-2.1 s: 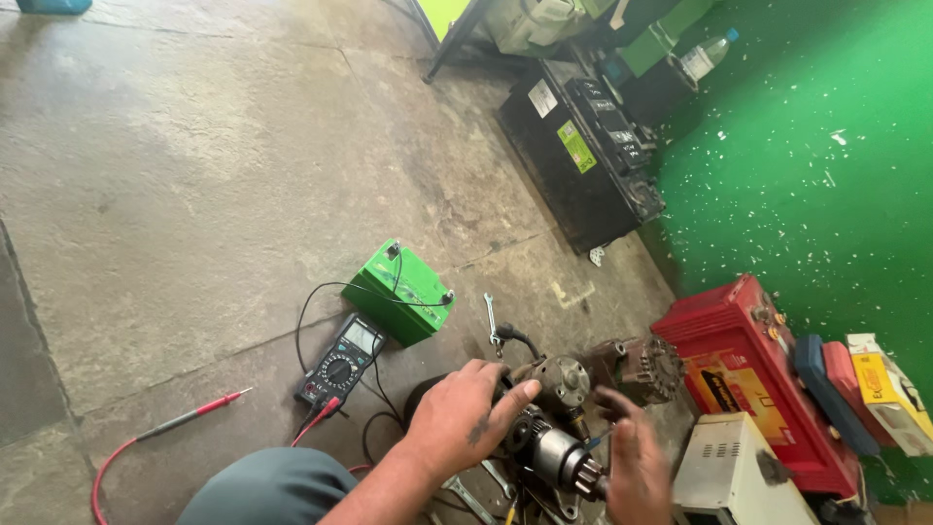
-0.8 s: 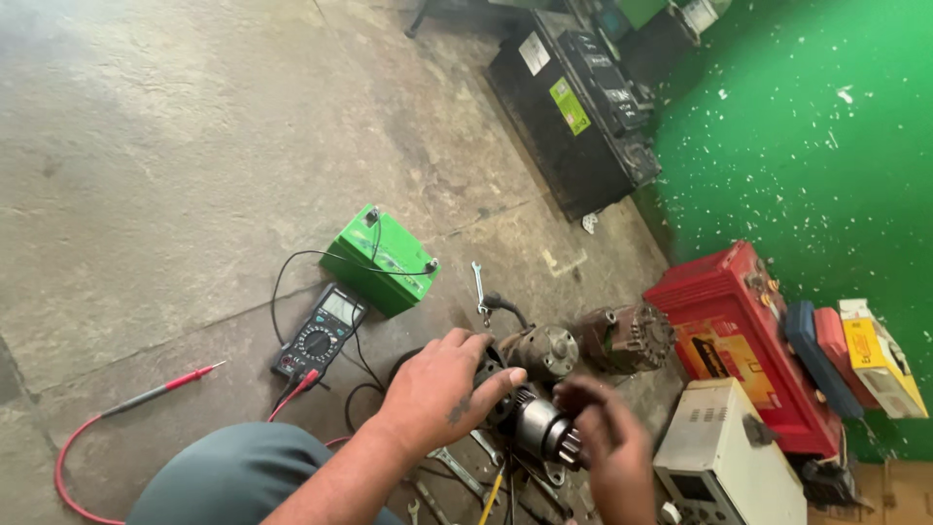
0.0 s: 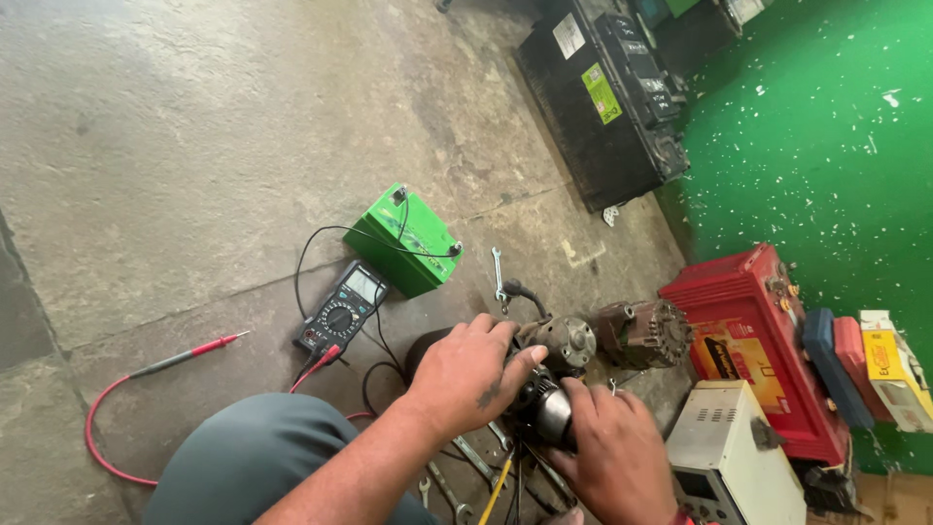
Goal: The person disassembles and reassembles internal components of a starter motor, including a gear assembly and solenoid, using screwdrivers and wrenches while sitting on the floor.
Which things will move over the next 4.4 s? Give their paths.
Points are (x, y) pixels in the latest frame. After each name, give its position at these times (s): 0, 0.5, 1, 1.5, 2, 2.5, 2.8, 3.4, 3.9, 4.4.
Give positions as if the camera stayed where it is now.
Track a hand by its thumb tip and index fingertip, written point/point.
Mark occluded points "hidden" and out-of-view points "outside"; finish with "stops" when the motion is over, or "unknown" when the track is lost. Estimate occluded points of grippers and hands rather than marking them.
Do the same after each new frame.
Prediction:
starter motor assembly with pinion gear: (525, 394) (529, 392) (531, 393) (532, 396) (534, 394) (534, 391) (501, 373) stops
left hand: (538, 358)/(509, 343) (538, 355)/(511, 340) (535, 355)/(511, 338) (535, 357)/(510, 340) (540, 356)/(516, 335) (561, 398)/(531, 333) (569, 414)/(573, 399) (564, 415)/(568, 403) (568, 414)/(568, 408) (573, 413)/(577, 397)
right hand: (545, 456)/(567, 379) (596, 491)/(603, 401) (618, 473)/(638, 456) (607, 472)/(627, 443) (620, 464)/(608, 424) (619, 419)/(607, 458) (620, 425)/(613, 474) (598, 442)/(612, 473) (607, 471)/(643, 426) (613, 422)/(616, 456)

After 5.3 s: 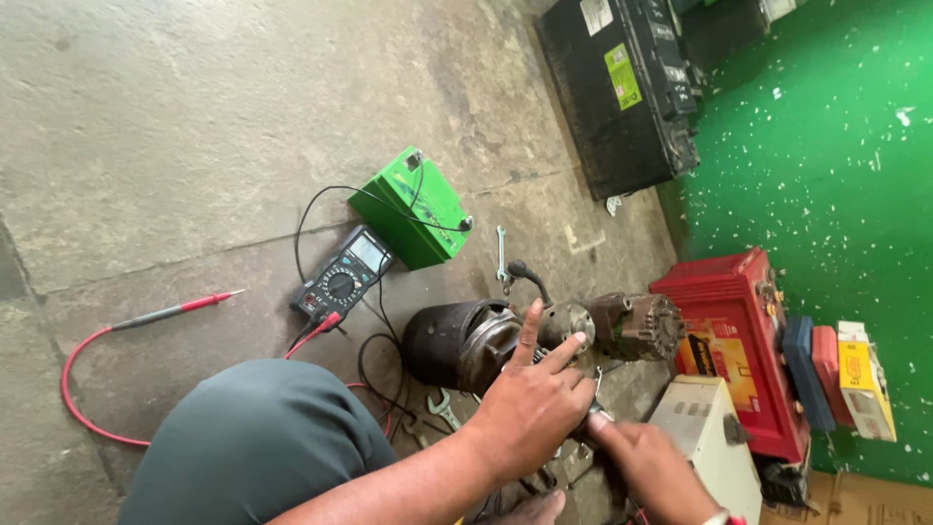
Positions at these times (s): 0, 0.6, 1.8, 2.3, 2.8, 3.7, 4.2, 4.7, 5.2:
starter motor assembly with pinion gear: (499, 356) (502, 357) (503, 355) (499, 354) (498, 353) (503, 352) (497, 353) (536, 376) (518, 367)
left hand: (567, 402)/(569, 391) (571, 406)/(569, 400) (571, 404)/(567, 394) (569, 400)/(564, 390) (570, 401)/(561, 394) (574, 406)/(569, 394) (571, 412)/(571, 393) (573, 290)/(548, 302) (559, 287)/(527, 280)
right hand: (595, 425)/(605, 446) (610, 420)/(599, 459) (599, 442)/(620, 427) (609, 466)/(634, 432) (598, 426)/(613, 458) (609, 433)/(630, 460) (660, 465)/(684, 453) (614, 444)/(605, 480) (609, 472)/(623, 440)

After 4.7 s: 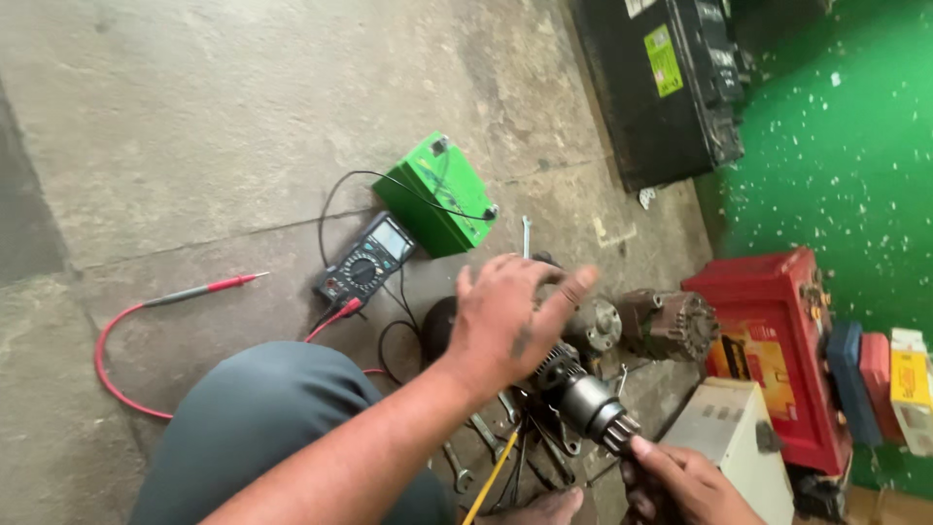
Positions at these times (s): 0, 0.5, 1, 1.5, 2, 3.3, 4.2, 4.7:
starter motor assembly with pinion gear: (551, 370) (532, 361) (549, 353) (575, 378) (573, 374) (553, 369) (617, 407) (599, 396)
left hand: (589, 284)/(563, 294) (574, 281)/(542, 272) (560, 297)/(534, 282) (580, 349)/(568, 303) (529, 388)/(564, 342) (525, 397)/(561, 341) (582, 446)/(647, 394) (591, 451)/(650, 403)
right hand: (632, 440)/(622, 477) (626, 470)/(642, 437) (616, 470)/(631, 425) (627, 446)/(601, 406) (609, 434)/(613, 399) (628, 437)/(607, 422) (644, 503)/(609, 437) (623, 474)/(568, 432)

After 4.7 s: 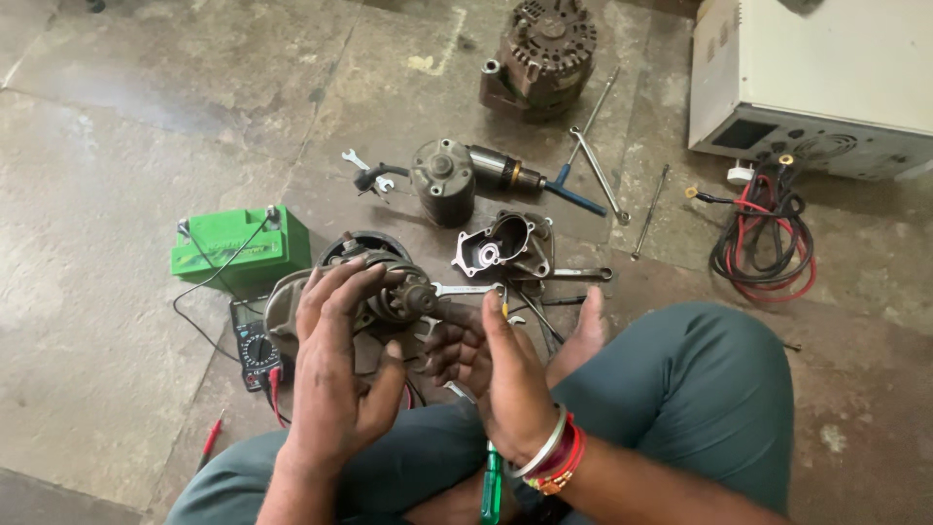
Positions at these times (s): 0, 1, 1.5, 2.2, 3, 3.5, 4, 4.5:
starter motor assembly with pinion gear: (364, 296) (375, 290) (376, 292) (374, 300) (375, 294) (373, 291) (374, 287) (388, 285)
left hand: (390, 347)/(372, 270) (406, 334)/(373, 259) (399, 324)/(377, 266) (392, 333)/(376, 263) (391, 337)/(375, 259) (404, 333)/(385, 262) (405, 319)/(377, 270) (319, 304)/(306, 270)
right hand: (499, 299)/(433, 315) (495, 297)/(471, 263) (484, 337)/(486, 278) (480, 356)/(484, 289) (470, 400)/(468, 305) (447, 376)/(453, 294) (454, 314)/(451, 263) (353, 238)/(366, 205)

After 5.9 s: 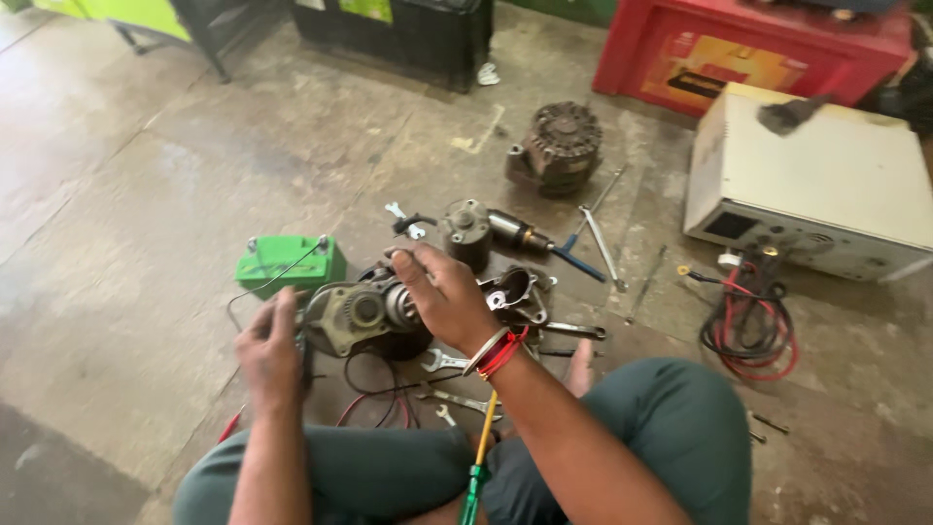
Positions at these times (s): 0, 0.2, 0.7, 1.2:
left hand: (283, 296)/(291, 290) (248, 308)/(233, 298) (199, 306)/(242, 294) (205, 301)/(251, 288)
right hand: (394, 258)/(390, 249) (457, 210)/(449, 205) (512, 322)/(518, 254) (503, 315)/(514, 251)

